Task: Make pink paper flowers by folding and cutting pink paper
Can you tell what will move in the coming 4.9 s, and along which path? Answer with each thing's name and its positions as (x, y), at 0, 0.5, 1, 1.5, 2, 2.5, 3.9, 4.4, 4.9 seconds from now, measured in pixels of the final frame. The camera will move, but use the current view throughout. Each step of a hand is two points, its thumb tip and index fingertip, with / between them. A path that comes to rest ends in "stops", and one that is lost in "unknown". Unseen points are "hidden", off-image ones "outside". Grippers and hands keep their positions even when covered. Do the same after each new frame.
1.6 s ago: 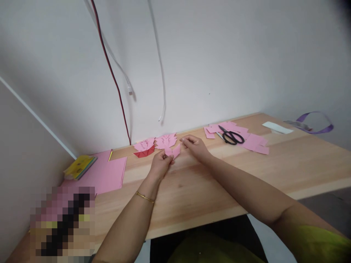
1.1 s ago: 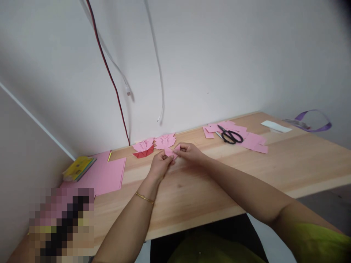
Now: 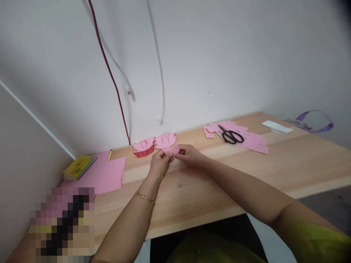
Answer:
left hand: (175, 153)/(172, 155) (165, 148)/(164, 153) (173, 153)/(171, 154) (169, 149)/(171, 153) (166, 148)/(166, 155) (173, 154)/(171, 155) (174, 155)/(173, 152) (173, 155)/(174, 158) (174, 154)/(172, 157)

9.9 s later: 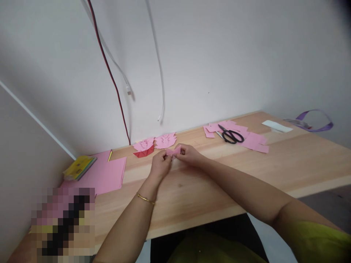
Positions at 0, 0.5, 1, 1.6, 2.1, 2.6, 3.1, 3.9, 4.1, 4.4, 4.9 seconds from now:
left hand: (171, 155)/(172, 158) (171, 157)/(174, 158) (171, 154)/(173, 159) (174, 152)/(173, 157) (177, 154)/(175, 156) (177, 153)/(174, 157) (176, 154)/(174, 158) (170, 150)/(167, 153) (174, 155)/(173, 157) (175, 156)/(177, 158) (163, 145)/(171, 153)
right hand: (175, 155)/(176, 155) (176, 157)/(177, 158) (177, 155)/(178, 155) (177, 155)/(175, 155) (177, 153)/(177, 154) (174, 154)/(175, 153) (174, 151)/(176, 155) (173, 157)/(173, 151) (175, 154)/(172, 146) (178, 157)/(178, 156) (176, 151)/(174, 149)

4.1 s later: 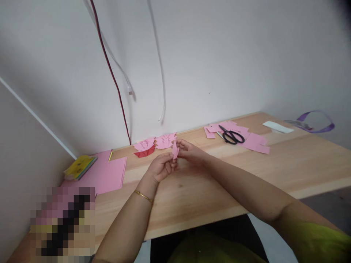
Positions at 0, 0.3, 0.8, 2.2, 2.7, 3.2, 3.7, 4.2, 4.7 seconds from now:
left hand: (174, 155)/(174, 157) (175, 156)/(177, 158) (164, 145)/(172, 153) (179, 156)/(177, 158) (179, 156)/(175, 161) (177, 154)/(173, 160) (178, 154)/(175, 154) (175, 153)/(174, 155) (174, 153)/(173, 153)
right hand: (176, 154)/(173, 146) (178, 157)/(178, 156) (177, 151)/(174, 149) (176, 152)/(176, 155) (175, 154)/(176, 157) (175, 154)/(173, 154) (175, 153)/(172, 153) (175, 154)/(172, 155) (173, 156)/(171, 158)

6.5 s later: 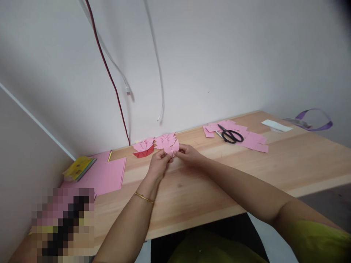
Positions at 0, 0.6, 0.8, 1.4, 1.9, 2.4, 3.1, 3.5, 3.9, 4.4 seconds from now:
left hand: (174, 154)/(170, 157) (174, 155)/(174, 153) (174, 153)/(173, 153) (168, 148)/(173, 154) (173, 154)/(173, 150) (174, 154)/(170, 154) (176, 155)/(172, 159) (174, 155)/(170, 159) stops
right hand: (174, 153)/(171, 154) (174, 150)/(174, 152) (174, 152)/(175, 155) (176, 149)/(176, 150) (176, 148)/(174, 143) (174, 152)/(175, 152) (175, 148)/(178, 154) (176, 146)/(178, 149) (180, 139)/(181, 150) (176, 146)/(179, 151)

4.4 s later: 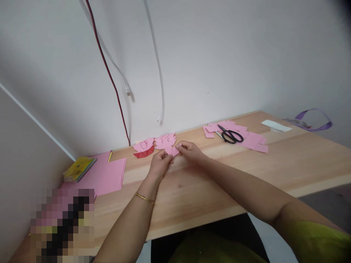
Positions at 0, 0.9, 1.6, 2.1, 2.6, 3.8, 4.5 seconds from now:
right hand: (176, 146)/(179, 151) (174, 153)/(177, 155) (176, 147)/(178, 154) (181, 148)/(175, 143) (174, 157)/(173, 157) (176, 153)/(178, 153) (177, 153)/(179, 152)

